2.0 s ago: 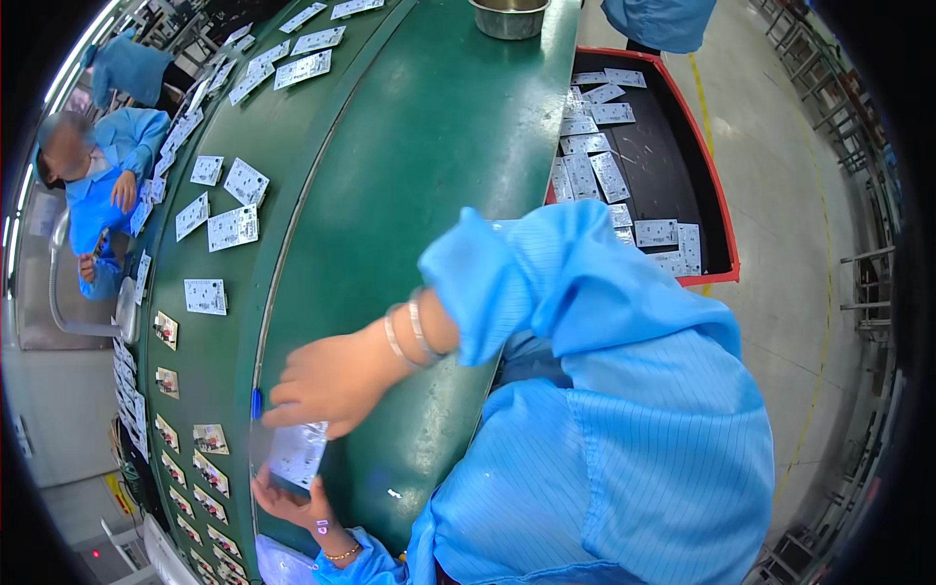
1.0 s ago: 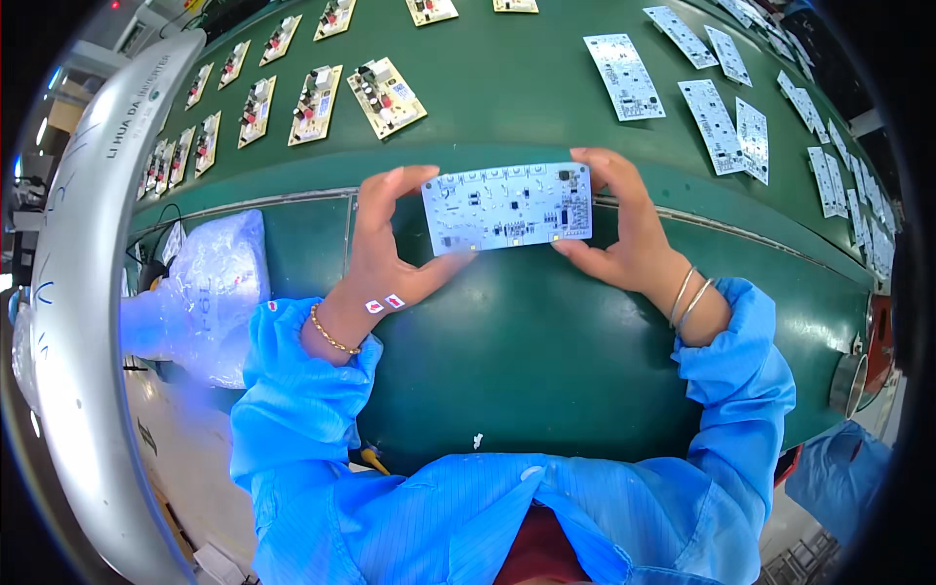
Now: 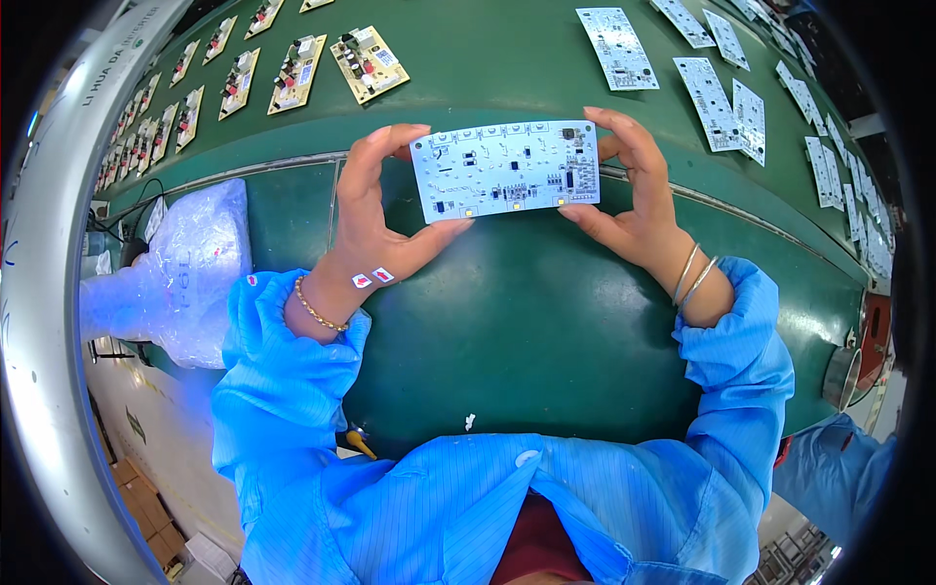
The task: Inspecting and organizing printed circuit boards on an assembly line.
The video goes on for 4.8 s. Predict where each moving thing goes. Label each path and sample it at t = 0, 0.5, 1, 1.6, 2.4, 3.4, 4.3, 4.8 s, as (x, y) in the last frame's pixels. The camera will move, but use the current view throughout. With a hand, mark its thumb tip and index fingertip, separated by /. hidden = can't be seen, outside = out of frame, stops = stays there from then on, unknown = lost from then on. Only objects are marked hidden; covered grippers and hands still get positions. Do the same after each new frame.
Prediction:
white circuit board with tan component side: (505, 170) (514, 174) (497, 162) (475, 140) (477, 145) (460, 19) outside outside
left hand: (462, 213)/(407, 124) (463, 210)/(421, 129) (395, 141)/(480, 170) (372, 135)/(433, 154) (406, 136)/(406, 144) (438, 141)/(446, 148) (451, 95)/(453, 93) (492, 62)/(495, 79)
right hand: (563, 207)/(606, 116) (576, 213)/(619, 106) (574, 204)/(582, 119) (558, 154)/(553, 144) (562, 179)/(560, 174) (497, 39)/(494, 50) (540, 45)/(526, 55) (563, 44)/(545, 51)

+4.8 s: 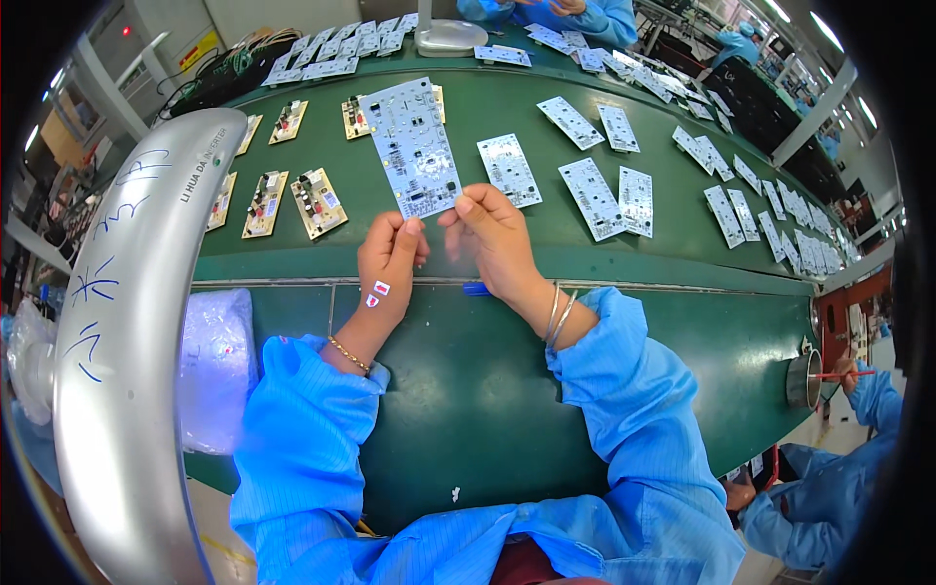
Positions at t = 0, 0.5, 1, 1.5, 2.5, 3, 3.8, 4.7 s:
white circuit board with tan component side: (411, 148) (417, 149) (421, 140) (491, 176) (513, 175) (524, 172) (744, 255) (836, 361)
left hand: (413, 220)/(418, 231) (417, 220)/(423, 235) (427, 223)/(428, 238) (463, 252)/(464, 264) (450, 238)/(446, 259) (464, 248)/(458, 268) (699, 316)/(673, 334) (806, 389)/(794, 396)
right hand: (465, 199)/(453, 205) (469, 200)/(462, 203) (471, 203)/(467, 198) (550, 133)/(531, 128) (584, 133)/(571, 137) (575, 140)/(568, 135) (772, 228)/(753, 212) (855, 359)/(844, 332)

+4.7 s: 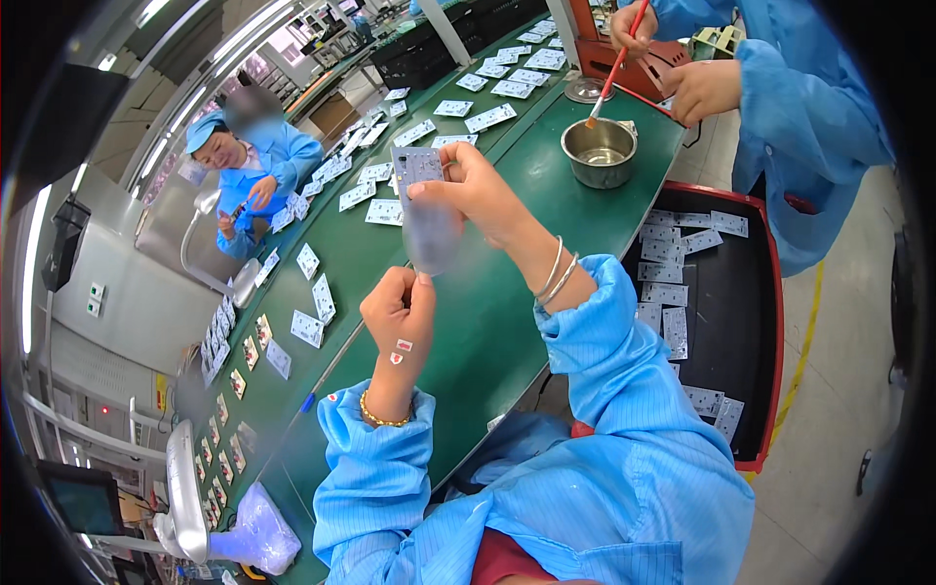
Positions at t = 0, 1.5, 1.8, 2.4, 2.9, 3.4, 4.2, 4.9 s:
white circuit board with tan component side: (426, 208) (251, 409) (230, 452) (229, 461) (239, 461) (243, 460) (241, 412) (241, 412)
white circuit board with tan component side: (278, 357) (278, 357) (278, 357) (278, 357) (278, 357) (278, 357) (278, 357) (249, 430)
left hand: (421, 273)/(416, 294) (278, 429)/(242, 418) (265, 483)/(235, 483) (256, 480)/(227, 482) (242, 480)/(251, 459) (249, 480)/(255, 459) (264, 388)/(266, 395) (266, 453)/(230, 444)
right hand: (414, 183)/(429, 166) (266, 379)/(277, 383) (286, 427)/(291, 425) (323, 445)/(319, 441) (325, 442)/(321, 438) (325, 442)/(322, 441) (327, 447)/(326, 440) (332, 439)/(324, 436)

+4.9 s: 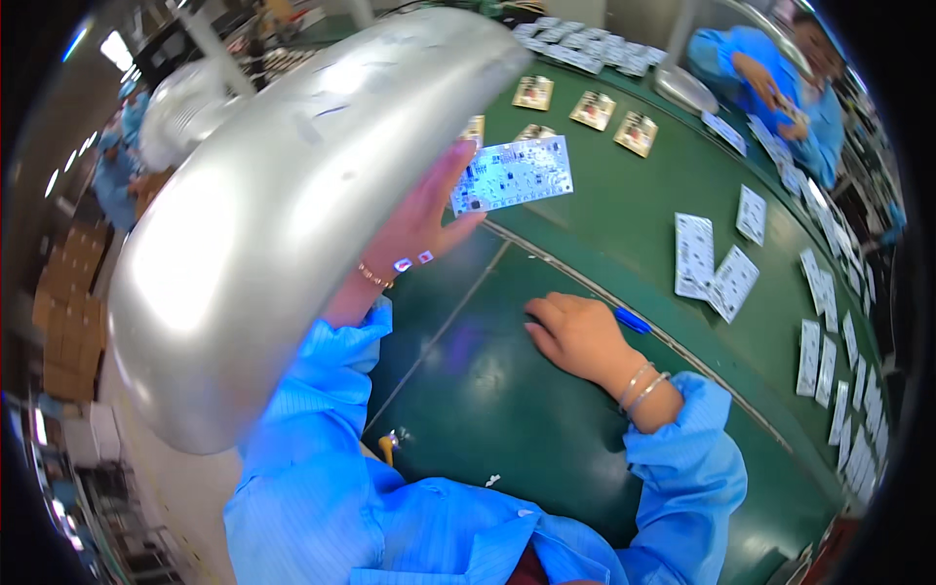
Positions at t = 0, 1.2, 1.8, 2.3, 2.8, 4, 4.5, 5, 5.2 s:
white circuit board with tan component side: (510, 174) (515, 183) (499, 190) (491, 191) (507, 195) hidden (507, 194) (580, 168) (578, 168)
left hand: (470, 208)/(465, 139) (411, 241)/(391, 209) (411, 253)/(389, 218) (420, 242)/(395, 201) (425, 249)/(398, 199) (416, 203)/(456, 207) (474, 193)/(502, 201) (546, 162)/(560, 165) (599, 198)/(594, 206)
right hand: (535, 329)/(536, 311) (547, 330)/(547, 317) (554, 336)/(553, 321) (555, 334)/(555, 322) (562, 338)/(560, 324) (572, 346)/(573, 334) (570, 347)/(569, 332) (565, 347)/(565, 334) (559, 346)/(561, 334)

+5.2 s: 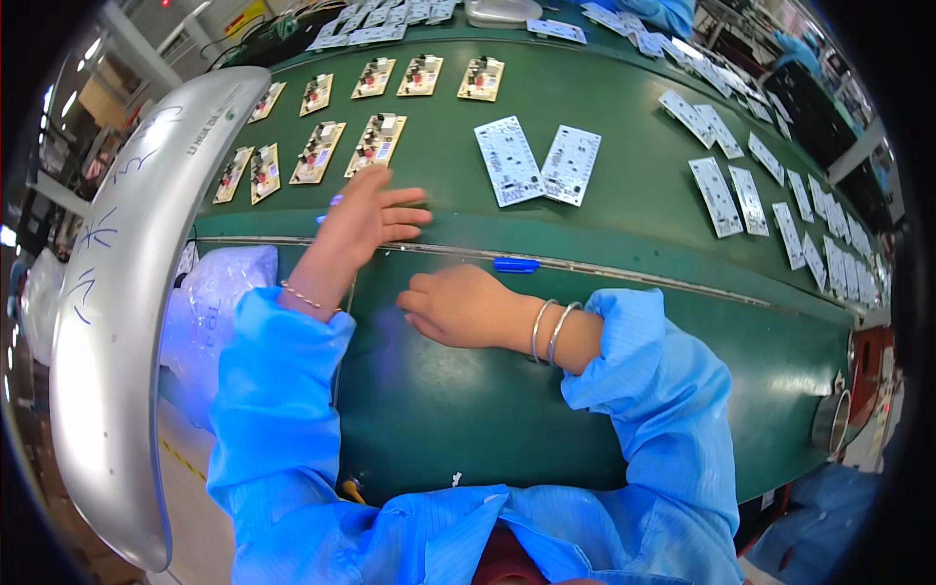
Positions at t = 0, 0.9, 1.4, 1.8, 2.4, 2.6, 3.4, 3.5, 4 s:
white circuit board: (507, 161) (419, 169) (339, 246) (343, 251) (348, 260) (351, 258) (360, 268) stops
left hand: (391, 161)/(402, 169) (418, 204)/(396, 117) (326, 294)/(280, 247) (328, 299)/(264, 247) (339, 306)/(265, 259) (341, 307)/(281, 260) (354, 313)/(286, 279) stops
right hand: (414, 321)/(412, 309) (424, 313)/(416, 292) (438, 290)/(429, 210) (449, 295)/(433, 216) (455, 296)/(439, 216) (456, 297)/(443, 216) (466, 296)/(451, 219) (468, 296)/(452, 219) (472, 301)/(461, 219)

